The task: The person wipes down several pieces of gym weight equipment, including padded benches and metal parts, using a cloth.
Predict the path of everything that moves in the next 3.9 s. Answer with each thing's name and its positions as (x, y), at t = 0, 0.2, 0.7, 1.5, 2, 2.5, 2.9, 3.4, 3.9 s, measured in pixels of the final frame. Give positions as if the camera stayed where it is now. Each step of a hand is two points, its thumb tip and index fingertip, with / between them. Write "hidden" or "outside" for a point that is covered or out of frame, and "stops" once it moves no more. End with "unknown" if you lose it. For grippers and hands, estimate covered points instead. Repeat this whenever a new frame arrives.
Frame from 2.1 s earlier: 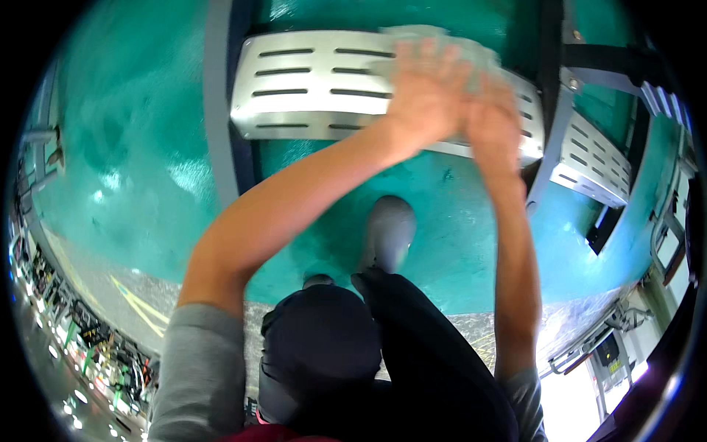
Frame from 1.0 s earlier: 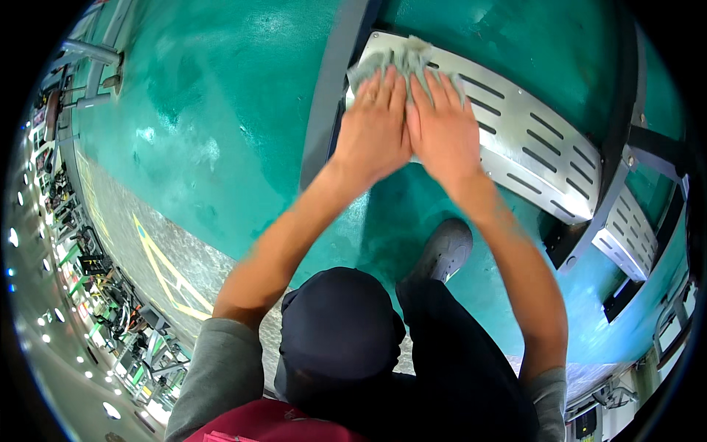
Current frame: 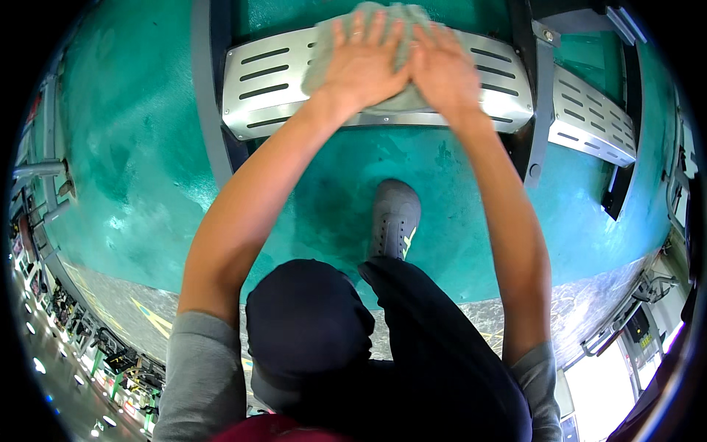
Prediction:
pale green cleaning cloth: (376, 57) (452, 61) (299, 74) (465, 68) (280, 87) (406, 87) (368, 78) (281, 87) (447, 74)
left hand: (412, 59)/(396, 20) (480, 72)/(470, 33) (317, 76)/(303, 46) (495, 77)/(493, 49) (289, 108)/(273, 81) (444, 106)/(444, 76) (398, 103)/(390, 63) (302, 99)/(287, 60) (481, 87)/(481, 48)
right hand: (415, 48)/(417, 27) (484, 68)/(485, 49) (318, 67)/(321, 42) (503, 67)/(505, 53) (295, 100)/(296, 76) (449, 100)/(458, 76) (402, 97)/(411, 66) (302, 91)/(299, 66) (496, 79)/(501, 53)

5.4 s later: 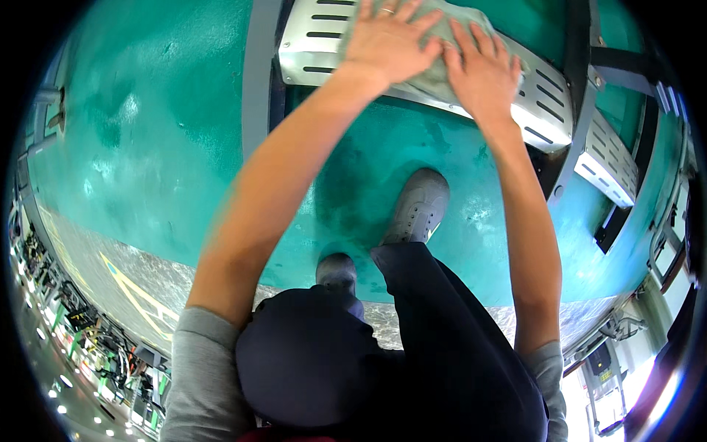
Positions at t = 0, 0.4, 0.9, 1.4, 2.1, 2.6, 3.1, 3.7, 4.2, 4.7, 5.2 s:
pale green cleaning cloth: (431, 46) (377, 41) (484, 73) (267, 67) outside (257, 88) (479, 64) (600, 261) (641, 221) (608, 162) (611, 157)
left hand: (434, 40)/(431, 8) (374, 16)/outside (504, 86)/(504, 51) (278, 93)/(268, 71) (289, 5)/outside (280, 138)/(273, 101) (477, 105)/(501, 84) (598, 231)/(614, 248) (636, 207)/(643, 218) (612, 172)/(611, 154) (616, 164)/(614, 140)
right hand: (446, 48)/(455, 21) (394, 27)/(399, 0) (514, 92)/(520, 65) (288, 86)/(276, 61) outside (265, 99)/(259, 77) (509, 74)/(505, 74) (616, 253)/(625, 247) (642, 221)/(649, 217) (609, 160)/(613, 143) (608, 159)/(611, 137)

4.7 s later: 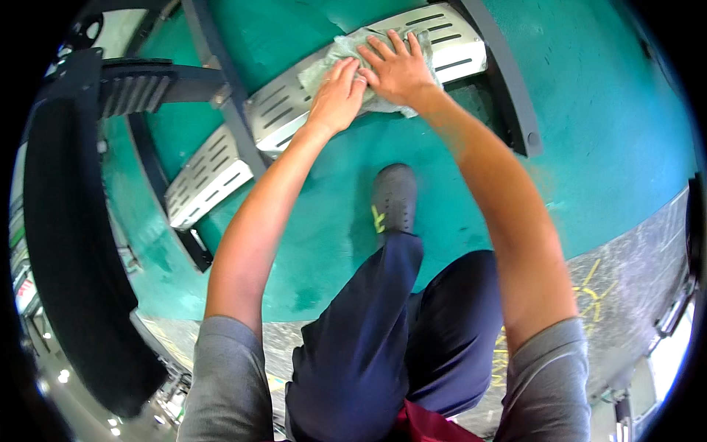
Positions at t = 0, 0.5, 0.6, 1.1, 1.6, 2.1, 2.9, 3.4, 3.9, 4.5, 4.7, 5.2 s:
pale green cleaning cloth: (370, 72) (372, 61) (367, 68) (336, 89) (431, 47) (314, 101) (433, 52) (325, 102) (431, 58) (318, 107) (377, 77) (515, 82)
left hand: (368, 80)/(361, 63) (366, 66)/(348, 50) (354, 75)/(334, 61) (309, 85)/(302, 76) (452, 48)/(429, 22) (290, 99)/(274, 89) (432, 57)/(416, 36) (316, 120)/(288, 105) (453, 76)/(431, 45) (313, 117)/(289, 103) (377, 87)/(364, 67) (516, 107)/(525, 78)
right hand: (369, 70)/(368, 46) (363, 73)/(350, 51) (363, 70)/(350, 47) (317, 104)/(308, 80) (446, 65)/(433, 31) (298, 119)/(286, 91) (433, 65)/(426, 37) (325, 129)/(298, 105) (451, 83)/(434, 47) (324, 123)/(298, 103) (387, 87)/(370, 66) (504, 124)/(520, 92)

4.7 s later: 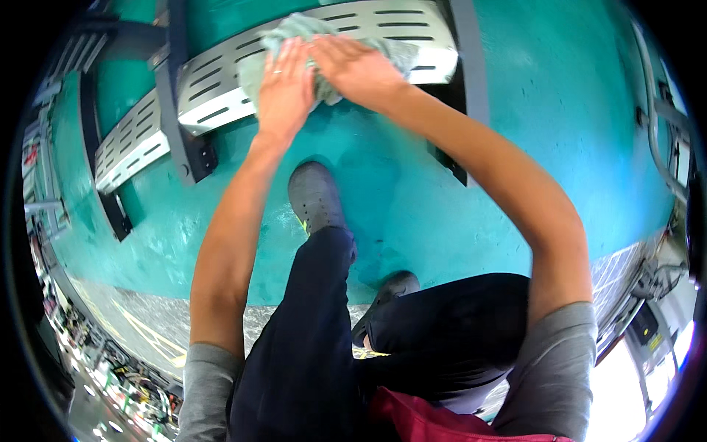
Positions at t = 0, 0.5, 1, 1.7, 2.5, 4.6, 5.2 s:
pale green cleaning cloth: (318, 61) (478, 100) (429, 53) (469, 99) (358, 321) hidden hidden
left hand: (315, 72)/(307, 47) (471, 127)/(492, 100) (466, 30)/(473, 12) (477, 139)/(487, 102) (362, 353)/(327, 286) unknown
right hand: (326, 74)/(313, 47) (450, 141)/(481, 112) (448, 42)/(469, 22) (459, 151)/(477, 120) (408, 362)/(387, 315) unknown

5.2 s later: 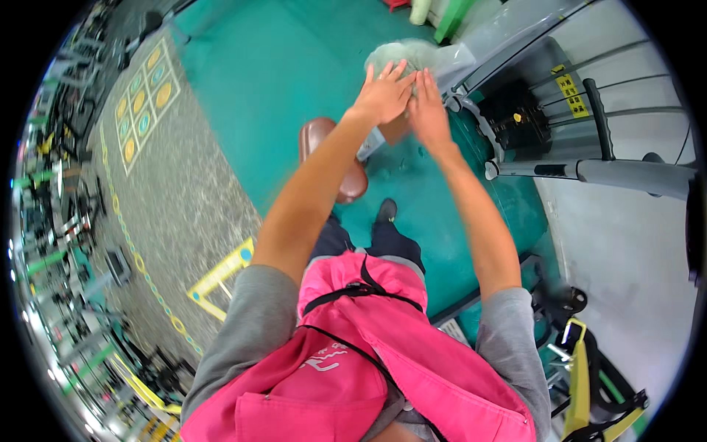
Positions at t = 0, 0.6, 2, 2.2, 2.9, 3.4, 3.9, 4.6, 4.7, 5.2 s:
pale green cleaning cloth: (398, 64) (408, 70) (423, 78) (441, 57) (485, 37) (535, 1) (478, 39) (451, 56) (455, 58) (401, 59)
left hand: (405, 92)/(412, 70) (408, 66)/(414, 66) (464, 60)/(461, 42) (494, 41)/(491, 15) (485, 48)/(480, 26) unknown
right hand: (411, 98)/(419, 73) (406, 76)/(426, 68) (444, 59)/(463, 48) (470, 37)/(486, 23) (464, 45)/(479, 32) unknown

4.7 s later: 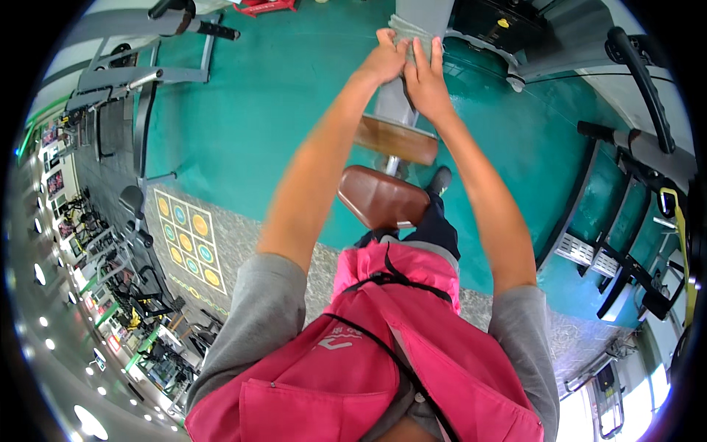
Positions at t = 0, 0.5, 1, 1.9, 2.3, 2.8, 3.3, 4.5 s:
pale green cleaning cloth: (409, 39) (367, 128) (370, 120) (399, 155) (399, 141) (370, 234) (366, 196) (374, 207)
left hand: (407, 40)/(384, 26) (364, 169)/(371, 129) (373, 135)/(359, 105) (395, 167)/(393, 163) (382, 134)/(372, 114) (363, 244)/(362, 230) (362, 188)/(362, 179) (379, 182)/(374, 167)
right hand: (406, 65)/(415, 40) (377, 175)/(370, 152) (378, 160)/(363, 129) (396, 175)/(401, 162) (401, 151)/(394, 147) (380, 243)/(378, 235) (362, 192)/(365, 180) (378, 191)/(384, 175)

